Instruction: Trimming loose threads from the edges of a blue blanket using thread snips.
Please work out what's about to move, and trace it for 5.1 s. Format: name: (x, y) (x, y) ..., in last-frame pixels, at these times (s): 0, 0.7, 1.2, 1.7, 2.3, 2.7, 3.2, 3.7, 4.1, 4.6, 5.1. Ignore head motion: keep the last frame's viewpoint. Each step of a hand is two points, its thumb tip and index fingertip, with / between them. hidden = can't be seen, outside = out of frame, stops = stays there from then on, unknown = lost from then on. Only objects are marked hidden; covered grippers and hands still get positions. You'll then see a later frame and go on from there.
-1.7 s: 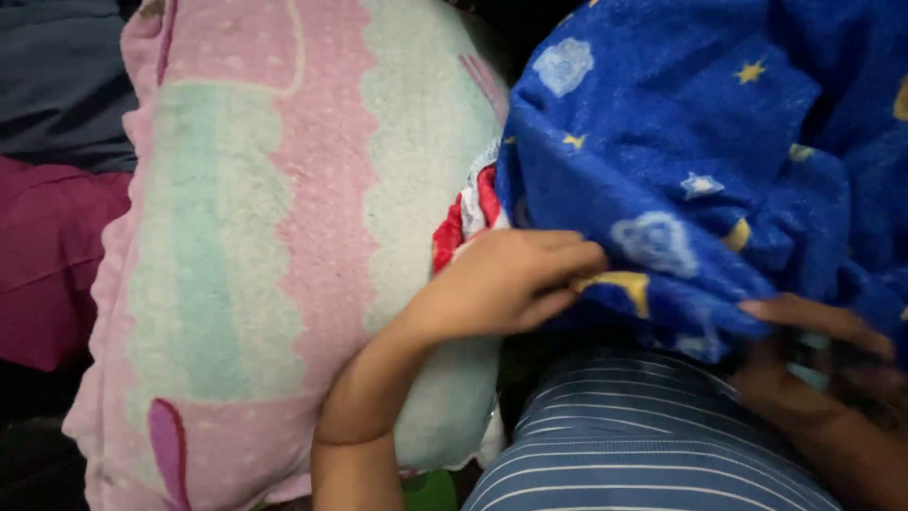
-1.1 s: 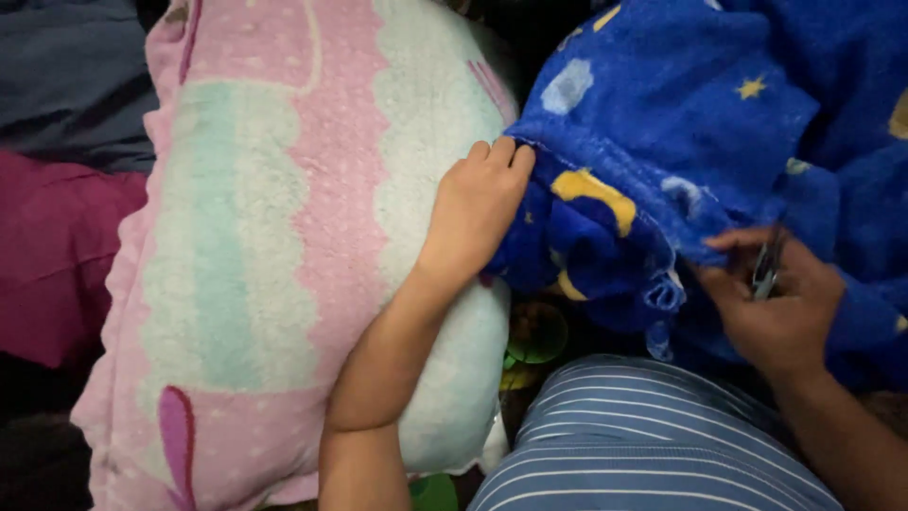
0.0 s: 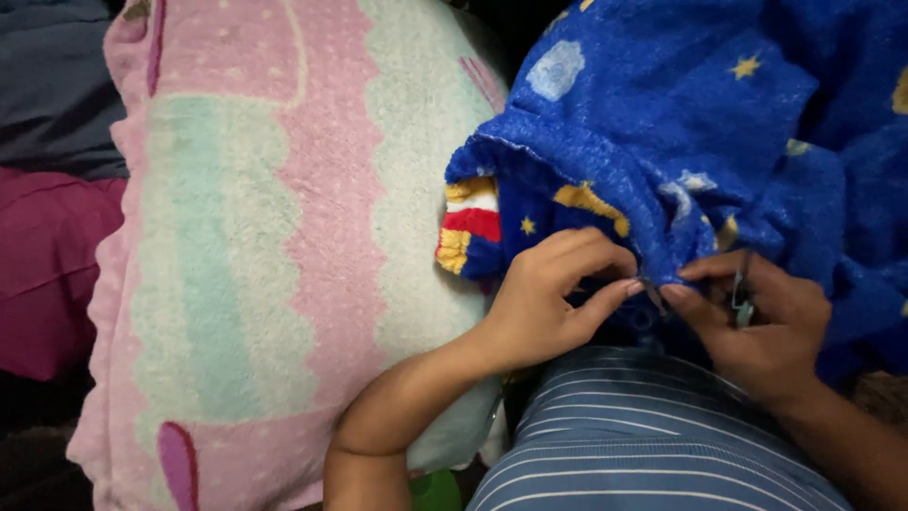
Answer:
small metal thread snips: (742, 292) (724, 325) (688, 332) (676, 319) (676, 309) (672, 308) (669, 304) (673, 305) (672, 302) (669, 298) (686, 315)
right hand: (668, 286)/(689, 276) (748, 334)/(657, 298) (677, 346)/(657, 327) (675, 337)/(655, 313) (679, 322)/(669, 329) (676, 328)/(660, 331) (674, 318)/(668, 340) (676, 326)/(657, 322) (677, 321)/(654, 322) (673, 314)/(662, 329) (690, 328)/(663, 332)

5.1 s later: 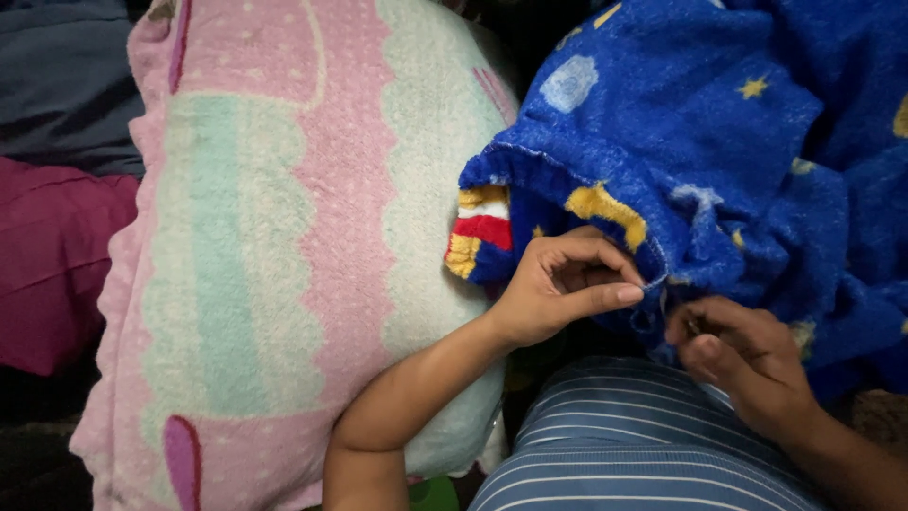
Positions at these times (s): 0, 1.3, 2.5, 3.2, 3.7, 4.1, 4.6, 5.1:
small metal thread snips: (695, 326) (692, 309) (682, 299) (685, 305) (681, 300) (663, 301) (663, 301) (676, 306)
left hand: (636, 297)/(639, 285) (638, 298)/(641, 286) (639, 299)/(641, 288) (636, 292)/(637, 285) (637, 293)/(636, 289) (647, 296)/(630, 296) (642, 284)/(627, 292) (638, 288)/(624, 304)
right hand: (699, 339)/(671, 343) (703, 327)/(669, 335) (689, 319)/(672, 336) (700, 322)/(676, 349) (690, 318)/(686, 351) (667, 316)/(657, 325) (667, 317)/(653, 323) (693, 327)/(675, 349)

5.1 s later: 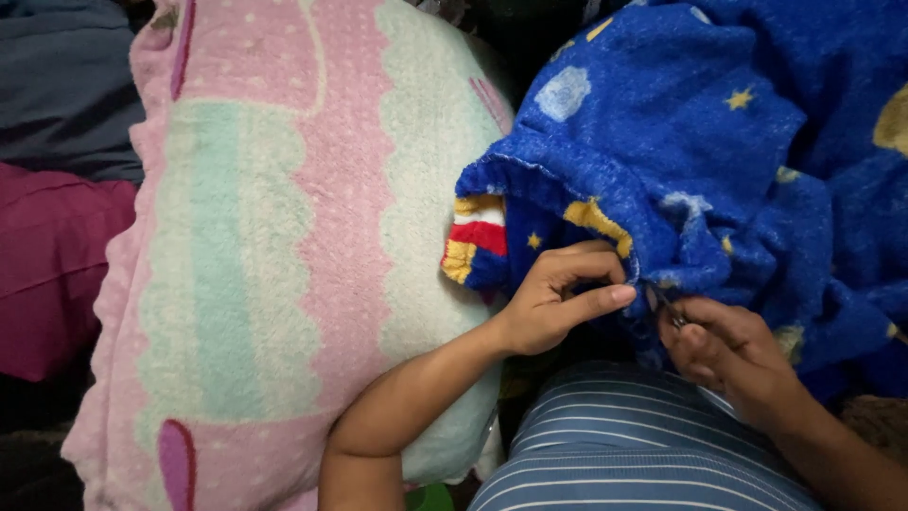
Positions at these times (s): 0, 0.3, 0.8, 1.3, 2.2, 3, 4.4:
small metal thread snips: (668, 309) (662, 306) (658, 302) (671, 287) (662, 302) (666, 290) (655, 298)
right hand: (685, 330)/(668, 352) (675, 324)/(656, 345) (666, 319)/(654, 339) (685, 310)/(670, 333) (672, 321)/(650, 342) (681, 314)/(668, 337) (665, 320)/(647, 344)

